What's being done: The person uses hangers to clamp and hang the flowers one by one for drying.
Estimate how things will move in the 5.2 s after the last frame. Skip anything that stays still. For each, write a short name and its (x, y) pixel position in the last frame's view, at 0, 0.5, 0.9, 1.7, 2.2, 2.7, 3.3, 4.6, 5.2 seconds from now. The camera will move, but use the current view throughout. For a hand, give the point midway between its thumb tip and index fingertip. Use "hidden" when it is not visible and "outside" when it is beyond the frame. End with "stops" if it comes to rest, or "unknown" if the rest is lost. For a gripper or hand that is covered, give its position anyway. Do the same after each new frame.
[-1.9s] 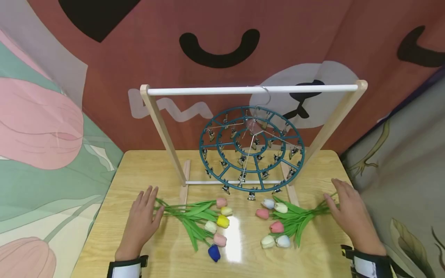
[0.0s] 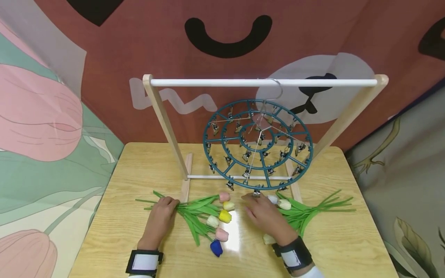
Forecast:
pink artificial tulip: (195, 200) (195, 200) (193, 202) (187, 199) (188, 191) (186, 191) (184, 190) (199, 185) (204, 180)
left hand: (178, 206) (176, 208) (174, 206) (173, 199) (181, 196) (196, 194) (199, 195) (203, 194) (208, 191)
right hand: (245, 203) (225, 202) (220, 199) (218, 201) (218, 201) (214, 202) (219, 201) (230, 185) (229, 185)

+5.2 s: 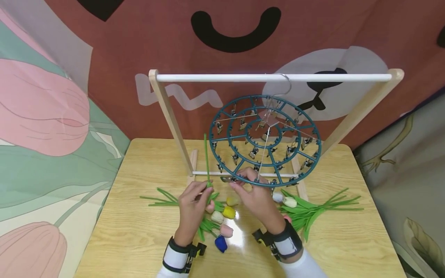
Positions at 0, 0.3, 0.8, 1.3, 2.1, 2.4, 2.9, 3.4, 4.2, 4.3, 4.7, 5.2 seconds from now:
pink artificial tulip: (209, 177) (211, 178) (216, 175) (216, 175) (212, 174) (210, 172) (205, 172) (217, 164) stops
left hand: (213, 187) (218, 186) (223, 186) (223, 186) (219, 185) (218, 185) (216, 183) (214, 179) (185, 203) stops
right hand: (234, 182) (234, 182) (233, 182) (232, 182) (237, 197) (255, 200) (274, 197) (285, 197) (282, 194) (278, 196) (258, 202) (242, 216)

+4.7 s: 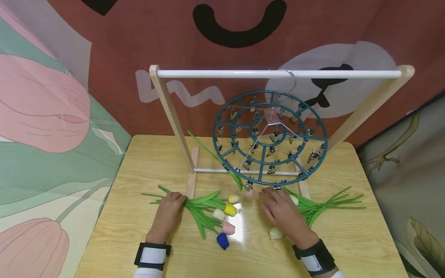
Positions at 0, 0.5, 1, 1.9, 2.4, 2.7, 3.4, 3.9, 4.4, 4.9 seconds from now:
bright yellow artificial tulip: (204, 204) (204, 204) (204, 204) (204, 204) (202, 202) (206, 193) (215, 186) (213, 182) (218, 178) (219, 177)
left hand: (186, 202) (189, 202) (194, 204) (196, 210) (210, 214) (214, 204) (226, 197) (220, 193) (223, 192) (226, 191)
right hand: (263, 200) (247, 213) (230, 211) (228, 215) (228, 215) (228, 215) (234, 207) (247, 183) (244, 180) (244, 182)

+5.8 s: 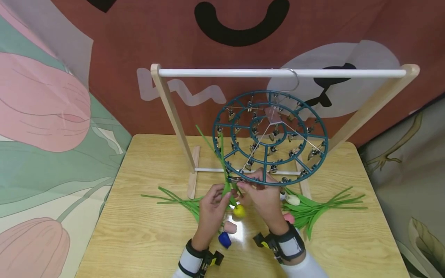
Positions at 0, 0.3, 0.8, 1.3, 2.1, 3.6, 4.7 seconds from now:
pale yellow artificial tulip: (212, 199) (212, 199) (212, 199) (212, 199) (212, 199) (208, 202) (245, 207)
left hand: (233, 191) (234, 192) (235, 191) (232, 190) (218, 187) (187, 203) (243, 213)
right hand: (242, 182) (241, 182) (241, 179) (236, 189) (282, 197) (295, 206) (279, 213)

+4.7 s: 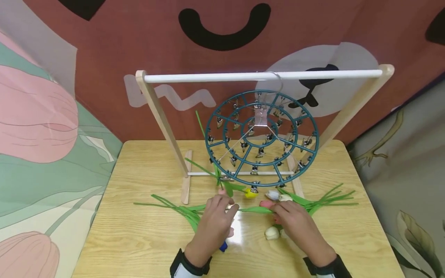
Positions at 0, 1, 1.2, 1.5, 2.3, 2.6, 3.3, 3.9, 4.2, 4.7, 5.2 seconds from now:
pale yellow artificial tulip: (236, 209) (231, 202) (228, 195) (232, 189) (232, 187) (232, 187) (233, 186) (231, 186) (230, 185) stops
left hand: (238, 215) (250, 203) (246, 201) (244, 200) (241, 194) (243, 196) (243, 197) (238, 194) (236, 195) (211, 201) (187, 210)
right hand: (274, 213) (260, 205) (260, 194) (253, 188) (251, 188) (250, 189) (247, 187) (254, 204) (282, 200) (310, 195) (308, 200)

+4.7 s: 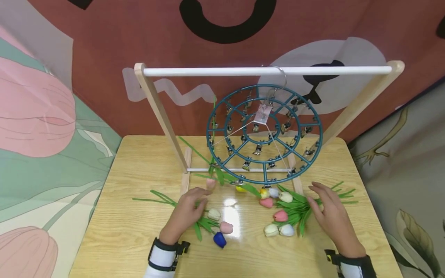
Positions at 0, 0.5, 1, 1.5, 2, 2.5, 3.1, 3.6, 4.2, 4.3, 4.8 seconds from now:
pink artificial tulip: (203, 220) (203, 220) (199, 212) (200, 210) (209, 206) (227, 206) (231, 198) (236, 194) (239, 189) stops
left hand: (211, 198) (186, 207) (184, 207) (187, 205) (203, 206) (224, 208) (246, 216) (251, 200) stops
right hand: (311, 193) (309, 198) (291, 204) (281, 206) (245, 214) (249, 209) (259, 207) (255, 203) (265, 184) (264, 186) (264, 193)

